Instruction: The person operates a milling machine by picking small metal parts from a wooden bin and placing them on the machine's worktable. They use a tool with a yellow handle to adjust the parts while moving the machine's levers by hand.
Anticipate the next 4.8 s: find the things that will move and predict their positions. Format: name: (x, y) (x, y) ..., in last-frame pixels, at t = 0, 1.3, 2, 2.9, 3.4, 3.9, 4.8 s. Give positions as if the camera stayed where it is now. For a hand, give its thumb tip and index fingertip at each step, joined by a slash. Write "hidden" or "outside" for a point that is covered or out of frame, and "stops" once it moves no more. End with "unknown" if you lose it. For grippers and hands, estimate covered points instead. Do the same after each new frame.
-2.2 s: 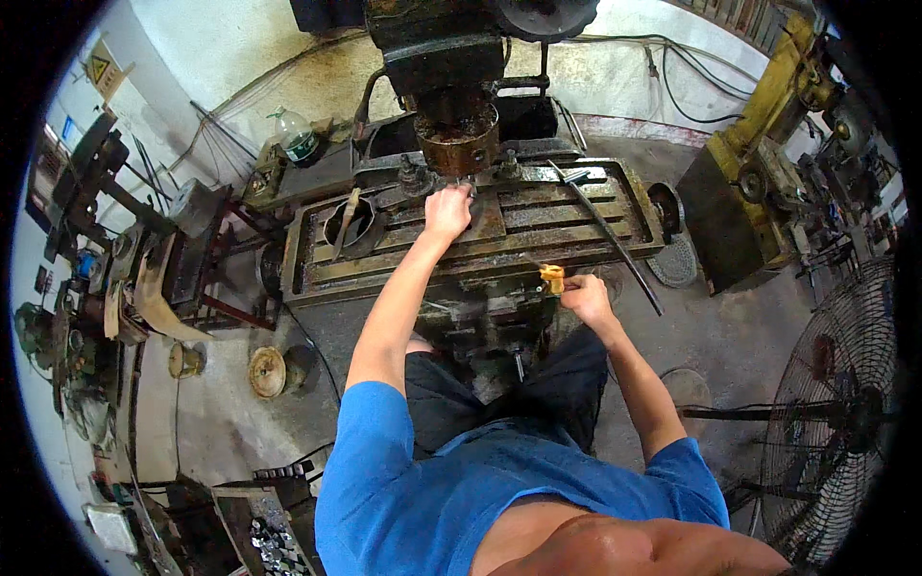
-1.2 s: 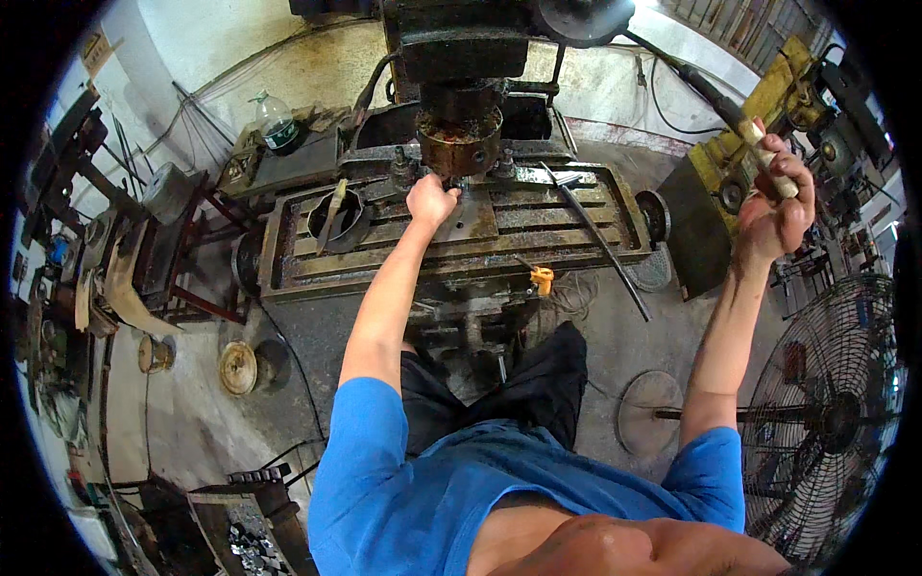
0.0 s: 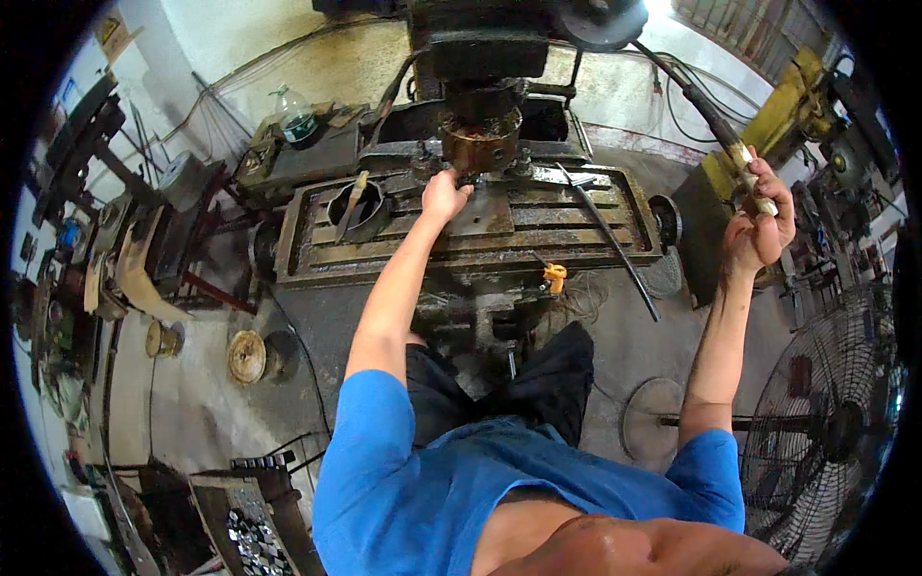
feed lever with pale handle: (751, 176) (759, 170) (752, 174) (741, 189) (724, 195) (722, 190) (769, 143)
wooden-handled oil brush: (353, 203) (331, 233) (401, 215) (455, 193) (354, 189) (356, 203) (362, 202)
small square metal part: (468, 180) (481, 184) (481, 184) (481, 184) (481, 184) (481, 184) (229, 514)
left hand: (470, 190)/(457, 181) (316, 249)/(318, 242) (374, 225)/(378, 226) (437, 202)/(441, 203) (350, 209)/(346, 202) (341, 235)/(326, 224) (235, 510)/(228, 510)
right hand: (759, 216)/(760, 187) (768, 202)/(768, 173) (757, 209)/(759, 186) (748, 222)/(747, 205) (735, 229)/(730, 217) (738, 225)/(731, 209) (783, 148)/(787, 133)

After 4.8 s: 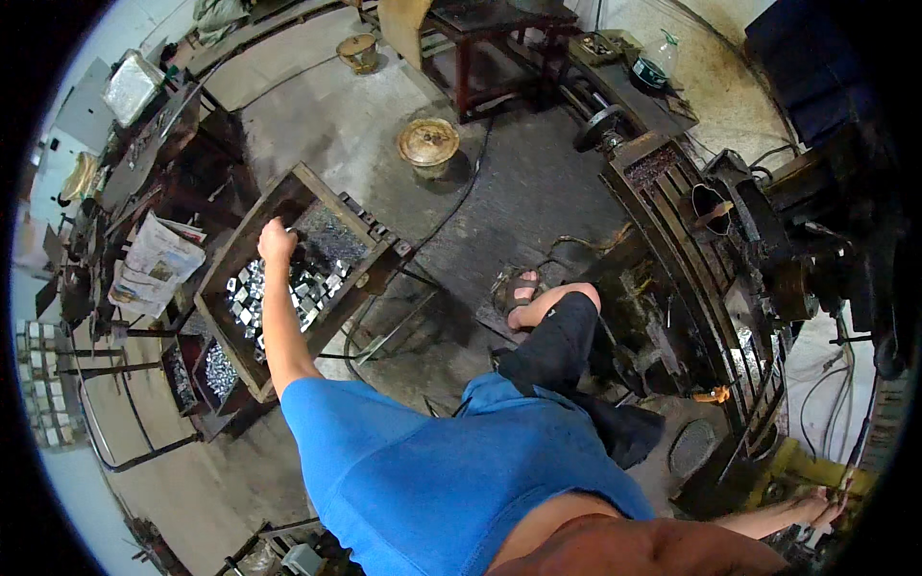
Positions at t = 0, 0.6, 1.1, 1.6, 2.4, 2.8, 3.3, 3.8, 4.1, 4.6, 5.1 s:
yellow air blow gun: (716, 395) (716, 395) (706, 387) (744, 411) (751, 353) (705, 380) (742, 395) (718, 393) stops
small square metal part: hidden hidden (376, 116) (514, 199) (545, 211) (699, 299) (750, 310) (752, 300) (755, 295) (753, 291) (751, 289)
left hand: (290, 232)/(282, 225) (296, 223)/(289, 213) (383, 123)/(375, 99) (492, 181)/(495, 172) (531, 195)/(535, 190) (694, 283)/(697, 275) (739, 306)/(749, 300) (741, 298)/(747, 294) (744, 295)/(746, 286) (746, 295)/(744, 278) (744, 293)/(736, 277)

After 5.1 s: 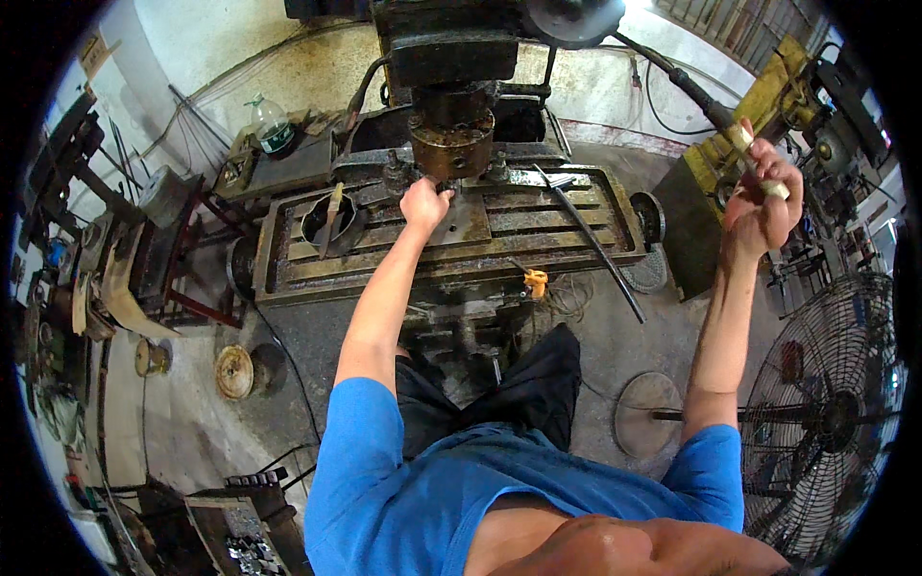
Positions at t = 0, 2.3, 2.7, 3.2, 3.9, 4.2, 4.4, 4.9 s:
feed lever with pale handle: (755, 157) (739, 179) (726, 193) (710, 200) (736, 180) (745, 162) (764, 136) (791, 103)
wooden-handled oil brush: (331, 216) (426, 202) (431, 207) (336, 207) (333, 218) stops
small square metal part: (448, 187) (451, 191) (451, 191) (451, 191) (191, 472) (225, 547) hidden hidden
left hand: (453, 193)/(434, 195) (418, 200)/(417, 197) (408, 222)/(409, 221) (334, 236)/(327, 222) (206, 456)/(197, 454) (235, 543)/(230, 548) stops
right hand: (778, 193)/(775, 167) (743, 211)/(748, 188) (729, 223)/(732, 204) (716, 231)/(717, 215) (751, 186)/(744, 160) (758, 165)/(755, 142) (772, 129)/(773, 118) (791, 98)/(779, 76)

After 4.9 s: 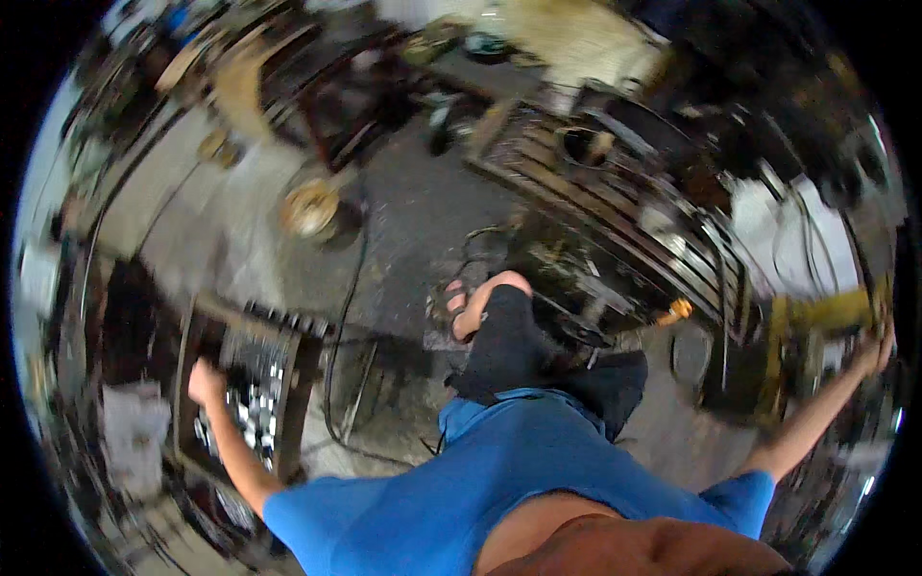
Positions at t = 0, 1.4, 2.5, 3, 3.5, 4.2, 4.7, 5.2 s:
yellow air blow gun: (677, 310) (561, 291) (678, 262) (714, 290) (669, 311) (679, 310) stops
feed lever with pale handle: (882, 317) hidden hidden hidden hidden (891, 313) (855, 325) (860, 327)
small square metal part: hidden (497, 224) (624, 231) (665, 216) (673, 206) (668, 200) stops
left hand: (211, 373)/(204, 372) (473, 203)/(476, 210) (613, 232)/(596, 229) (653, 221)/(650, 209) (660, 212)/(661, 201) (660, 205)/(650, 190) stops
right hand: (882, 315)/(884, 298) (590, 332)/(591, 309) (681, 292)/(682, 289) (706, 323)/(702, 308) (668, 320)/(669, 318) (888, 348)/(897, 323) (844, 352)/(850, 348) (854, 349)/(859, 344)

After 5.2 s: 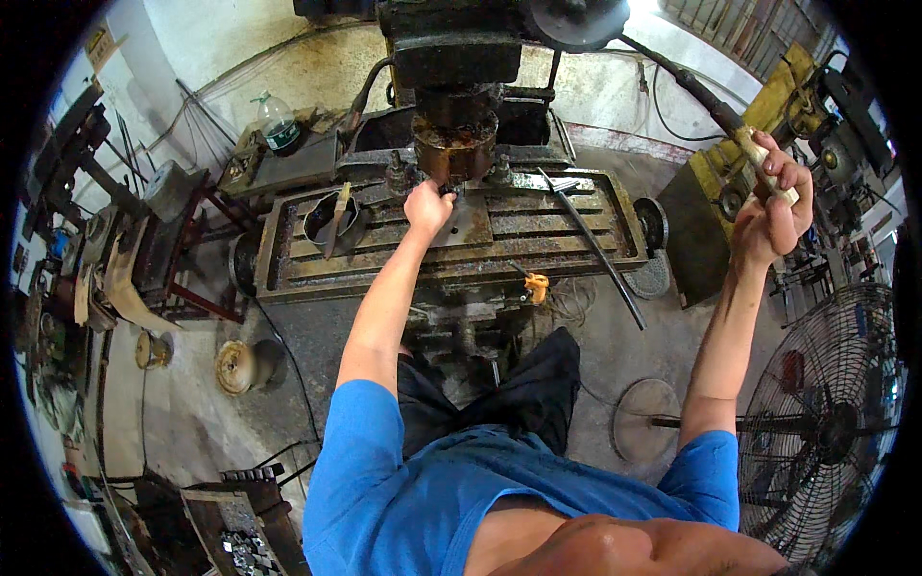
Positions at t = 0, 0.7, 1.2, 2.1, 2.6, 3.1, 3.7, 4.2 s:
feed lever with pale handle: (764, 161) (740, 180) (724, 190) (709, 184) (741, 144) (786, 158) (795, 88) hidden
small square metal part: (449, 189) (446, 189) (454, 190) (211, 388) (223, 544) hidden hidden hidden
small square metal part: hidden hidden hidden hidden hidden (261, 504) (190, 484) (227, 364)
left hand: (453, 196)/(436, 197) (450, 194)/(434, 191) (364, 255)/(363, 243) (221, 374)/(222, 369) (232, 532)/(229, 534) (265, 506)/(256, 508) (181, 484)/(187, 480) (215, 371)/(218, 365)
right hand: (777, 194)/(782, 179) (748, 219)/(755, 206) (731, 229)/(737, 219) (718, 217)/(718, 205) (751, 164)/(747, 147) (782, 166)/(784, 142) (823, 149)/(830, 115) (530, 294)/(529, 292)

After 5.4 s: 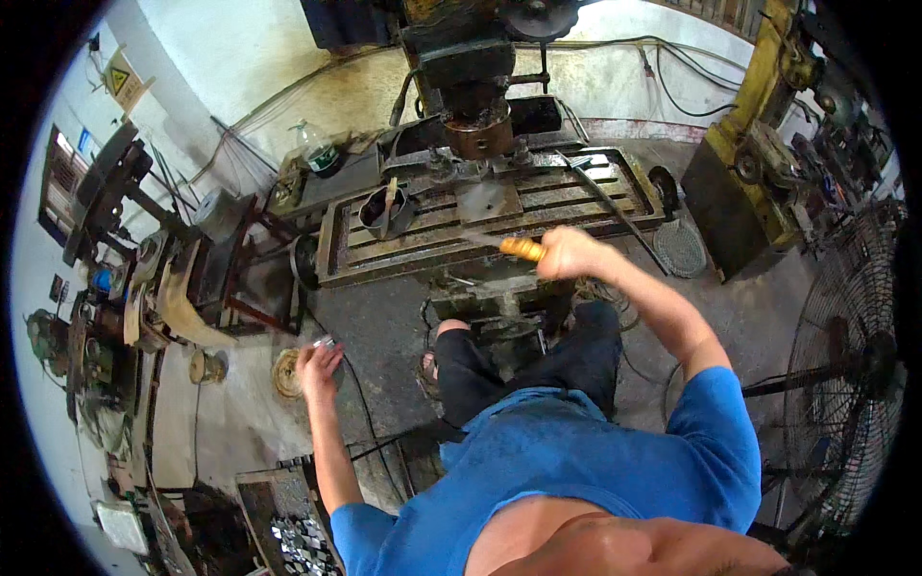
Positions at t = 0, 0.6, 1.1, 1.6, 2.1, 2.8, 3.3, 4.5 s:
yellow air blow gun: (521, 249) (510, 265) (563, 198) (567, 255) stops
feed lever with pale handle: hidden hidden hidden outside outside (735, 117) (727, 124) (714, 126)
wooden-handled oil brush: (389, 204) (389, 204) (389, 204) (389, 204) (389, 204) (389, 204) (389, 204) (468, 184)
small square metal part: (324, 344) (421, 287) (475, 202) (486, 186) (489, 177) (483, 180) (478, 177) (488, 175)
left hand: (323, 347)/(321, 344) (419, 301)/(419, 286) (478, 211)/(476, 201) (487, 192)/(486, 181) (488, 185)/(475, 177) (488, 183)/(472, 189) (468, 186)/(455, 174) (463, 187)/(463, 183)
right hand: (545, 276)/(552, 266) (539, 283)/(546, 273) (574, 224)/(562, 215) (573, 265)/(575, 257) (741, 16)/outside (734, 130)/(718, 102) (722, 144)/(716, 120) (716, 149)/(709, 123)

